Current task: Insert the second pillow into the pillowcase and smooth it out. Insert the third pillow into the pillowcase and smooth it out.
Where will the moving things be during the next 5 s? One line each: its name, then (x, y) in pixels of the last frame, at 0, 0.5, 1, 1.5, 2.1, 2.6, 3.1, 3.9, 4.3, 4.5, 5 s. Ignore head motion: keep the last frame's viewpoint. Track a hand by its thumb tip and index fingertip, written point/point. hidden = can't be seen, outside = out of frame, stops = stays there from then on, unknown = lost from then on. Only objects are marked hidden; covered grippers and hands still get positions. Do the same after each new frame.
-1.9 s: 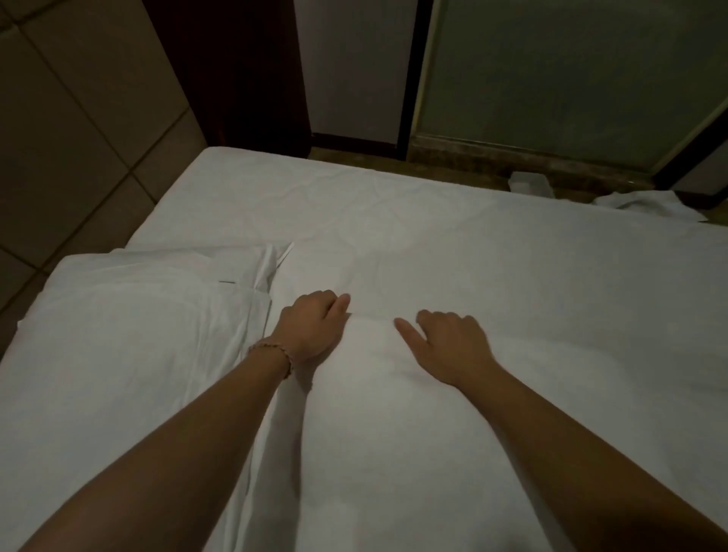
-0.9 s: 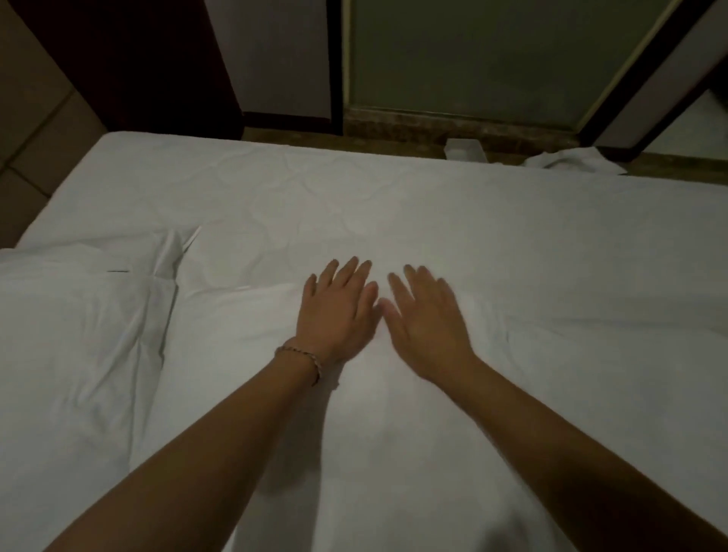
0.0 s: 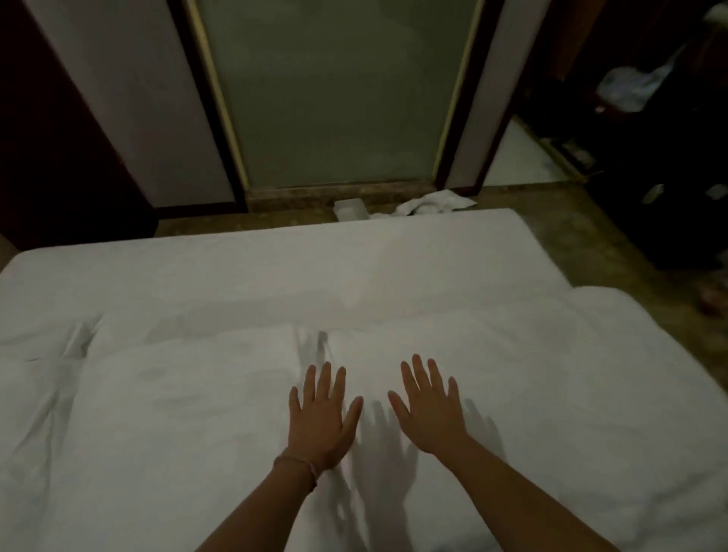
white duvet: (387, 444) (387, 444) (387, 444) (387, 444) (621, 361) (626, 355) (672, 369) (618, 411) (524, 425) (432, 430) (404, 454)
left hand: (358, 397)/(341, 365) (619, 403)/(586, 351) outside/(719, 335) outside (687, 374)/(658, 373) (694, 371)/(667, 363) outside/(701, 339) (640, 337)/(585, 341) (514, 352)/(480, 353) (425, 390)/(422, 379) (430, 328)/(416, 323)
right hand: (395, 392)/(406, 360) (658, 426)/(687, 414) outside outside (698, 370)/(678, 390) (701, 367)/(677, 387) outside (664, 358)/(659, 397) (529, 370)/(536, 403) (418, 418)/(434, 440) (439, 401)/(467, 390)

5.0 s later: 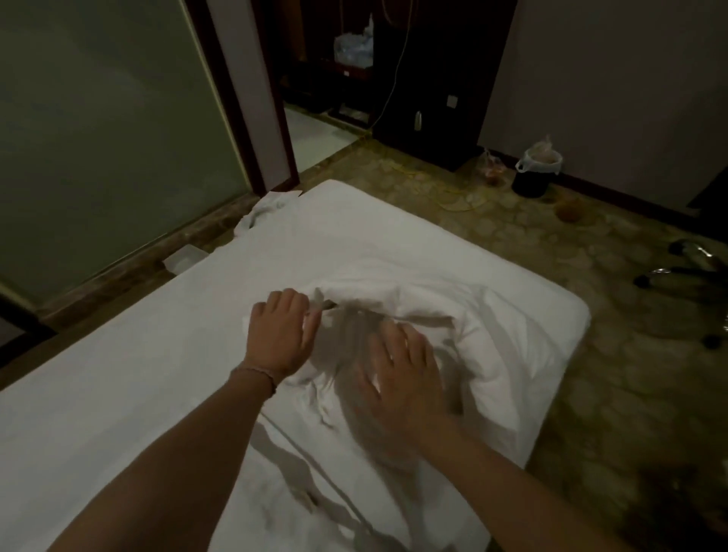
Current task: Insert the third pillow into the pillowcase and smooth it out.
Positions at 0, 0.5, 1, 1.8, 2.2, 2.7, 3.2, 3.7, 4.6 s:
white duvet: (364, 432) (376, 408) (357, 435) (366, 420) (362, 426) (364, 421) (357, 425) (375, 422) (402, 417)
left hand: (316, 309)/(303, 314) (372, 303)/(354, 317) (306, 357)/(287, 377) (337, 330)/(315, 320) (322, 343)/(298, 335) (310, 356)/(273, 373) (289, 366)/(255, 385) (360, 286)/(329, 283) (366, 264)/(333, 271)
right hand: (362, 364)/(378, 338) (421, 321)/(442, 342) (350, 412)/(374, 450) (416, 386)/(445, 373) (421, 410)/(458, 395) (415, 412)/(469, 428) (396, 444)/(454, 452) (428, 338)/(471, 354) (474, 324)/(511, 340)

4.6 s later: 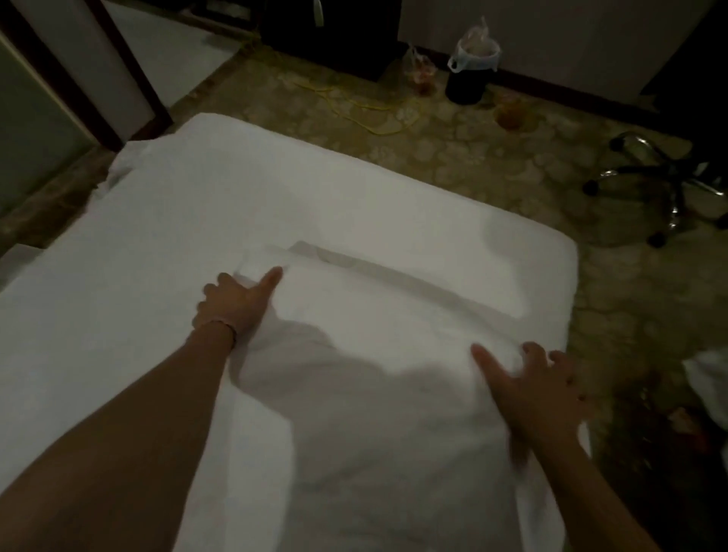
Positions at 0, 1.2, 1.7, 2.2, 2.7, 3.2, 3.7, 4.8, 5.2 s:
white duvet: (375, 427) (375, 464) outside (338, 541) (357, 476) (355, 477) (357, 499) outside (337, 538)
left hand: (279, 268)/(227, 283) (278, 294)/(224, 285) (268, 348)/(196, 338) (253, 353)/(197, 369) (295, 260)/(235, 263) (244, 238)/(214, 284) (287, 293)/(235, 261) (260, 476)/(238, 414) (258, 379)/(187, 347)
right hand: (477, 347)/(527, 348) (520, 381)/(583, 378) (534, 413)/(571, 442) (517, 436)/(553, 455) (525, 337)/(528, 366) (554, 358)/(590, 371) (455, 382)/(499, 347) outside/(493, 525) (493, 472)/(564, 489)

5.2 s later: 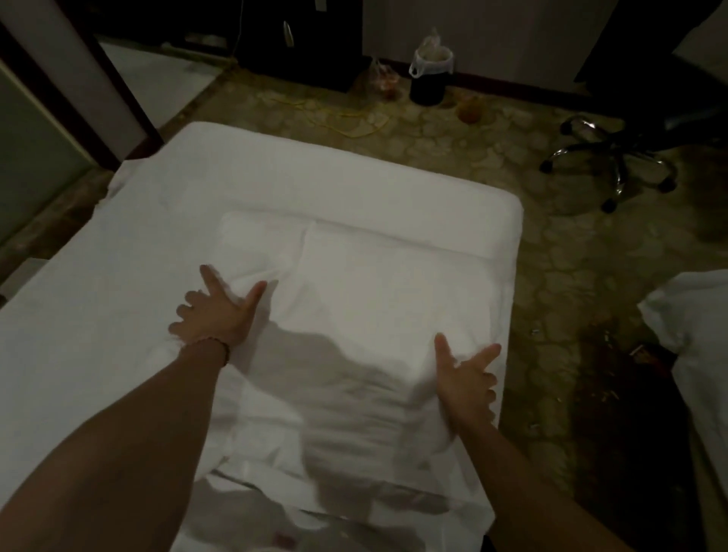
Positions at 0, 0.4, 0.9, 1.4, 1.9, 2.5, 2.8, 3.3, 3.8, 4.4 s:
white duvet: (330, 393) (321, 393) (306, 415) (291, 423) (316, 395) (322, 408) stops
left hand: (262, 284)/(205, 272) (210, 257)/(172, 285) (190, 322)/(133, 343) (174, 305)/(144, 341) (235, 276)/(207, 253) (287, 281)/(275, 253) (284, 289)/(263, 262) (187, 501)/(139, 462) outside outside
right hand: (441, 336)/(499, 350) (493, 348)/(492, 375) (442, 381)/(475, 408) (460, 397)/(473, 415) (441, 343)/(485, 331) (438, 337)/(478, 318) (423, 333)/(458, 312) (268, 535)/(255, 448) outside outside

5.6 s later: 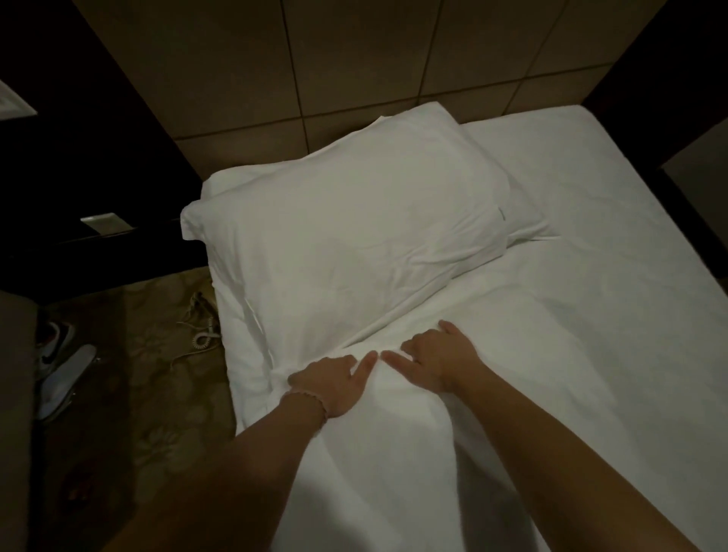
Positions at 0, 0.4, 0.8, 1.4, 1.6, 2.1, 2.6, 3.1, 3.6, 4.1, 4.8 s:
white duvet: (455, 455) (456, 450) (463, 468) outside outside outside outside outside outside outside outside
left hand: (374, 352)/(358, 361) (354, 352)/(337, 356) (353, 353)/(343, 386) outside outside unknown
right hand: (387, 350)/(407, 352) (382, 342)/(400, 337) (381, 355)/(416, 369) outside outside unknown

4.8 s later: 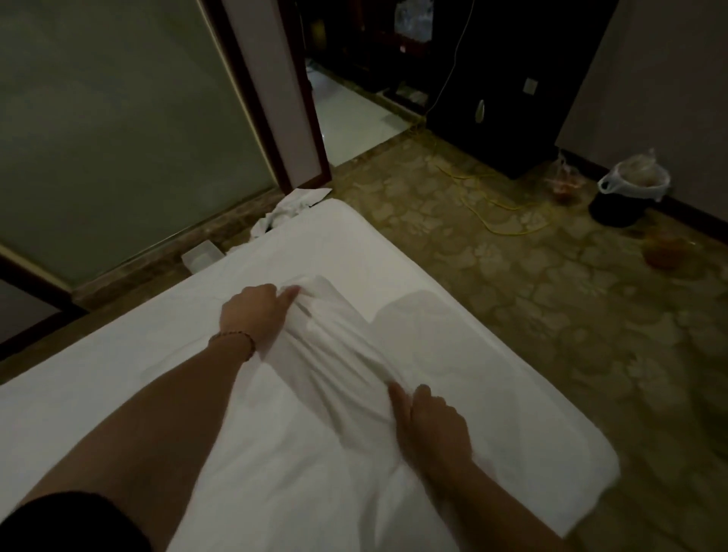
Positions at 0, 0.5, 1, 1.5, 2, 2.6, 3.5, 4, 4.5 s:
white duvet: (307, 438) (312, 435) (318, 451) (306, 448) (306, 448) (307, 432) (312, 421) (317, 435) (316, 434)
left hand: (294, 282)/(273, 306) (320, 287)/(308, 272) (324, 341)/(325, 310) (318, 324)/(315, 295) (201, 337)/(197, 331) (148, 369)/(147, 405) (149, 352)/(144, 396) (156, 351)/(152, 382) (162, 352)/(165, 383)
right hand: (392, 385)/(411, 406) (420, 365)/(434, 383) (351, 448)/(389, 412) (387, 430)/(422, 392) (333, 398)/(370, 367) (218, 321)/(260, 325) (261, 290)/(297, 295) (257, 296)/(285, 303) (192, 348)/(238, 340)

